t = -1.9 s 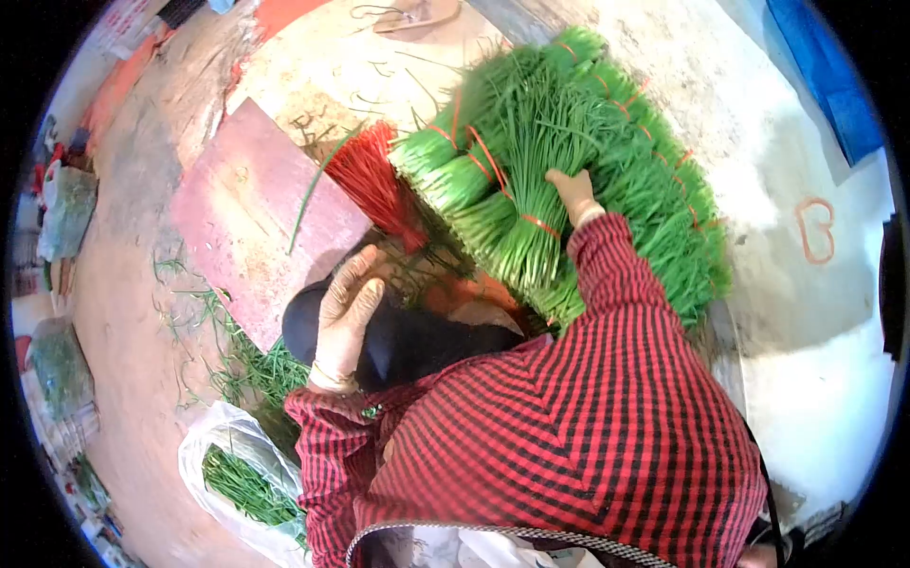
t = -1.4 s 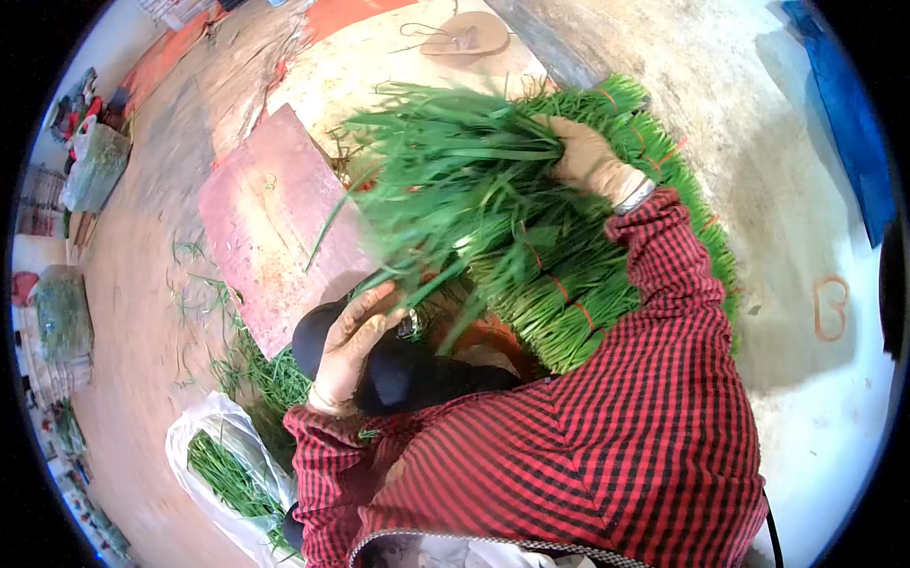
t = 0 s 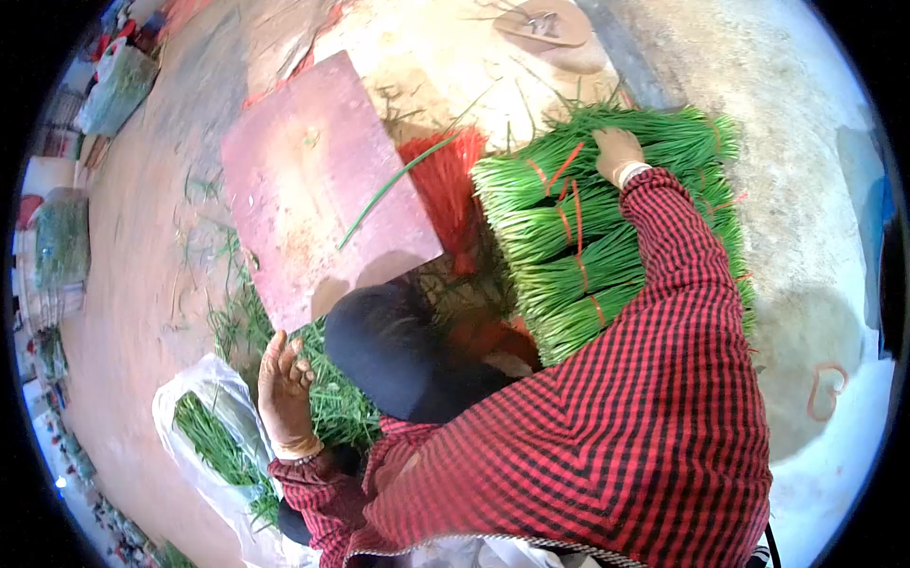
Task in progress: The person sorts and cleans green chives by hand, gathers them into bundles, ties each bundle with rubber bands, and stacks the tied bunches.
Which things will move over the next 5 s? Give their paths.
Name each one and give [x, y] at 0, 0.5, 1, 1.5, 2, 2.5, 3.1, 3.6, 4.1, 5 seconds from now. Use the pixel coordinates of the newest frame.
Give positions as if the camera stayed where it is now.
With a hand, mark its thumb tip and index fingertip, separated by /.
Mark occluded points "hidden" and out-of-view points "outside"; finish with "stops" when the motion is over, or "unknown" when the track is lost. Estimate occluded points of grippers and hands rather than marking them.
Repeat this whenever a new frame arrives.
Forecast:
red plastic tie strip: hidden hidden hidden [457, 261] [445, 229] [281, 241] [244, 359] stops
clear plastic bag of chives: [220, 443] [220, 443] [220, 443] [220, 443] [220, 443] [220, 443] [249, 486] [255, 479] [262, 479] [262, 479]
left hand: [268, 360]/[282, 334] [266, 351]/[284, 334] [343, 275]/[347, 249] [450, 273]/[435, 269] [443, 256]/[442, 257] [300, 277]/[289, 268] [297, 515]/[300, 514] [278, 536]/[281, 539] [285, 541]/[288, 533] [278, 556]/[264, 544]
right hand: [604, 152]/[598, 140] [441, 197]/[447, 191] [454, 192]/[450, 196] [468, 262]/[456, 257] [457, 241]/[461, 229] [486, 271]/[481, 259] [217, 403]/[215, 390] [278, 524]/[257, 515] [299, 519]/[270, 508] [281, 527]/[254, 518]

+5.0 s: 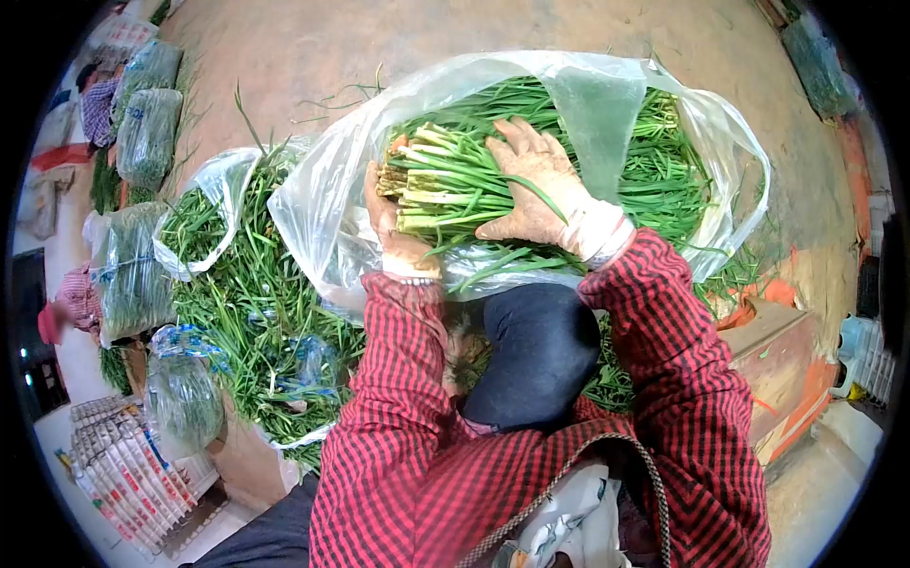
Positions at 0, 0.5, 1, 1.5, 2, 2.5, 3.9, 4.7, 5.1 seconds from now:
loose bunch of green chives: [491, 185] [493, 183] [532, 174] [810, 205] [821, 373] [707, 384] [733, 344] [684, 398] [667, 397]
left hand: [375, 167]/[408, 137] [412, 167]/[434, 145] [473, 160]/[463, 137] [409, 195]/[412, 192] [760, 467]/[817, 340] [729, 369]/[734, 375] [714, 363]/[715, 388] [674, 462]/[676, 443] [643, 480]/[651, 449]
right hand: [488, 232]/[493, 153] [473, 228]/[475, 128] [528, 215]/[524, 138] unknown

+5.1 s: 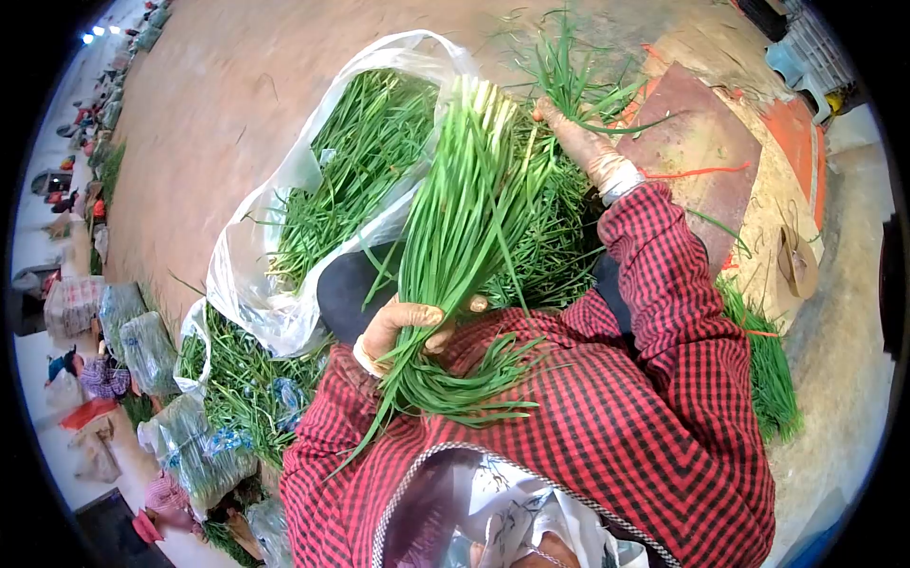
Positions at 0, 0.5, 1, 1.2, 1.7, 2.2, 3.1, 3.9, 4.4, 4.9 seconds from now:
loose bunch of green chives: [455, 241] [406, 262] [420, 274] [398, 273] [393, 277] [442, 277] [420, 267] [407, 277] [425, 273] [429, 268]
left hand: [439, 313]/[468, 289] [394, 335]/[433, 314] [410, 349]/[425, 314] [398, 345]/[424, 317] [383, 350]/[425, 327] [424, 358]/[426, 305] [390, 342]/[373, 286] [370, 345]/[362, 291] [377, 341]/[377, 283] [386, 335]/[403, 276]
right hand: [537, 105]/[534, 112] [584, 185]/[586, 142] [487, 189]/[486, 174] [559, 174]/[569, 170] [520, 211]/[521, 205] [506, 168]/[505, 168] [576, 151]/[562, 152] [580, 142]/[569, 156] [489, 201]/[483, 194] [475, 224]/[493, 215]

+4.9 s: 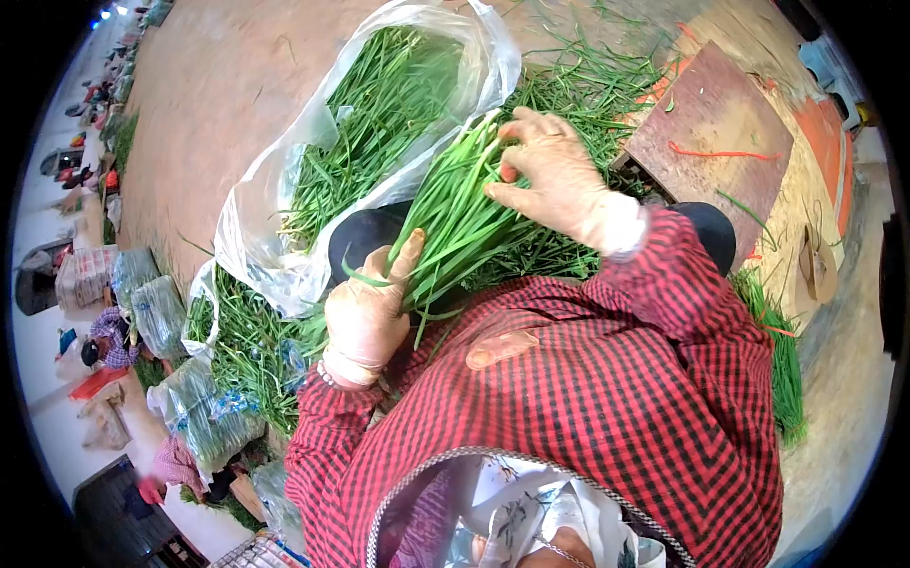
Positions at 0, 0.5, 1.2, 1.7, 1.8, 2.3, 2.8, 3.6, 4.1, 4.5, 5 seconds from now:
loose bunch of green chives: [448, 227] [463, 249] [473, 239] [472, 244] [472, 245] [471, 250] [476, 245] [486, 273] [484, 272] [481, 269] [484, 279]
left hand: [398, 297]/[419, 235] [395, 296]/[424, 250] [401, 289]/[427, 244] [394, 303]/[407, 265] [395, 302]/[409, 263] [402, 295]/[431, 253] [401, 302]/[426, 255] [415, 312]/[441, 278] [410, 313]/[437, 278] [406, 307]/[436, 280] [406, 316]/[438, 287]
right hand: [499, 183]/[518, 175] [628, 201]/[637, 218] [534, 149]/[523, 149] [517, 206]/[517, 170] [505, 212]/[505, 180] [521, 199]/[523, 189] [549, 168]/[551, 158] [622, 108]/[625, 111] [517, 192]/[524, 179] [601, 112]/[597, 118] [525, 172]/[538, 172]

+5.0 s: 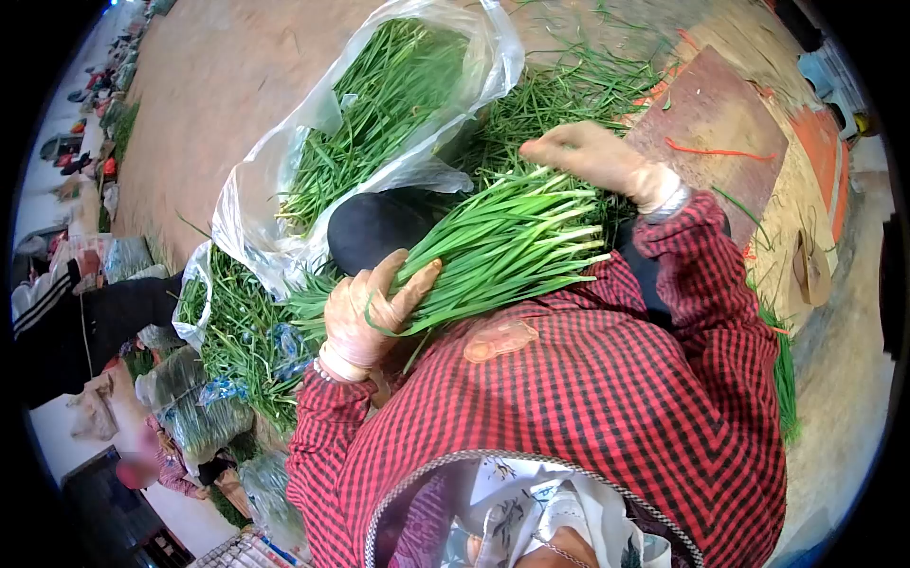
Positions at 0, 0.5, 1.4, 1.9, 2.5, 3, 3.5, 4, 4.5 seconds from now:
loose bunch of green chives: [483, 256] [477, 250] [463, 234] [466, 240] [477, 226] [439, 234] [436, 235] [417, 167] [530, 157]
left hand: [404, 291]/[438, 261] [414, 304]/[422, 257] [459, 313]/[465, 271] [452, 320]/[447, 264] [449, 320]/[455, 273] [421, 301]/[463, 297] [414, 318]/[445, 302] [426, 277]/[437, 262] [493, 241]/[451, 162]
right hand: [527, 152]/[539, 156] [592, 100]/[593, 109] [530, 173]/[542, 167] [570, 162]/[562, 108] [577, 97]/[566, 102] [522, 155]/[517, 121] [612, 92]/[603, 99] [570, 173]/[554, 192] [594, 170]/[534, 150]

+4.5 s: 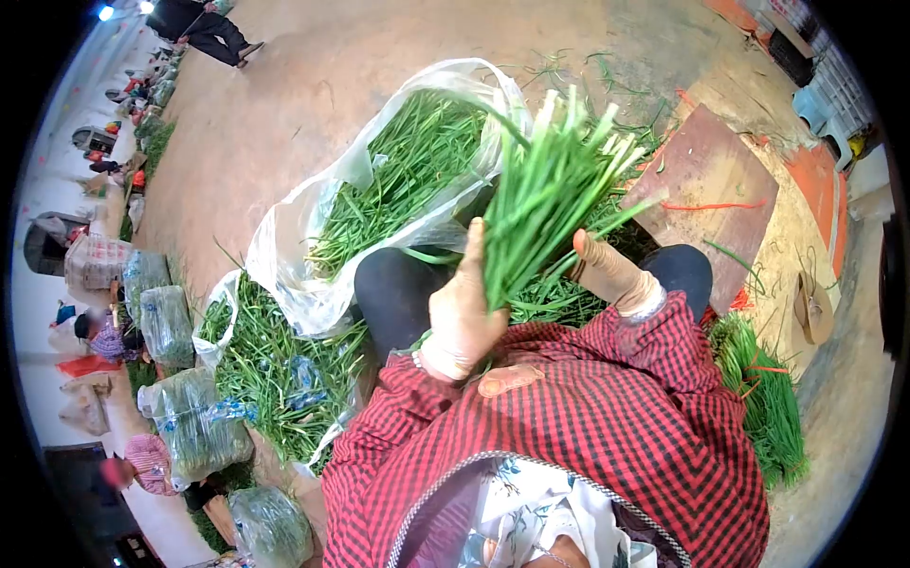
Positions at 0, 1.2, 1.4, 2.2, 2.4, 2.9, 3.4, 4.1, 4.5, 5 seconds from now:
loose bunch of green chives: [533, 220] [610, 222] [547, 252] [530, 283] [537, 288] [533, 288] [541, 297] [538, 304] [538, 253] [527, 282]
left hand: [500, 292]/[468, 222] [486, 221]/[490, 203] [486, 210]/[512, 177] [451, 207]/[503, 167] [466, 205]/[512, 166] [468, 224]/[520, 178] [490, 231]/[545, 177] [483, 237]/[542, 186] [465, 144]/[477, 108] [481, 178]/[525, 123]
right hand: [581, 228]/[536, 214] [602, 236]/[592, 193] [545, 282]/[569, 197] [552, 231]/[551, 215] [518, 228]/[513, 201] [557, 184]/[552, 154] [553, 198]/[551, 187] [571, 85]/[579, 87] [483, 231]/[486, 140] [510, 243]/[476, 235]

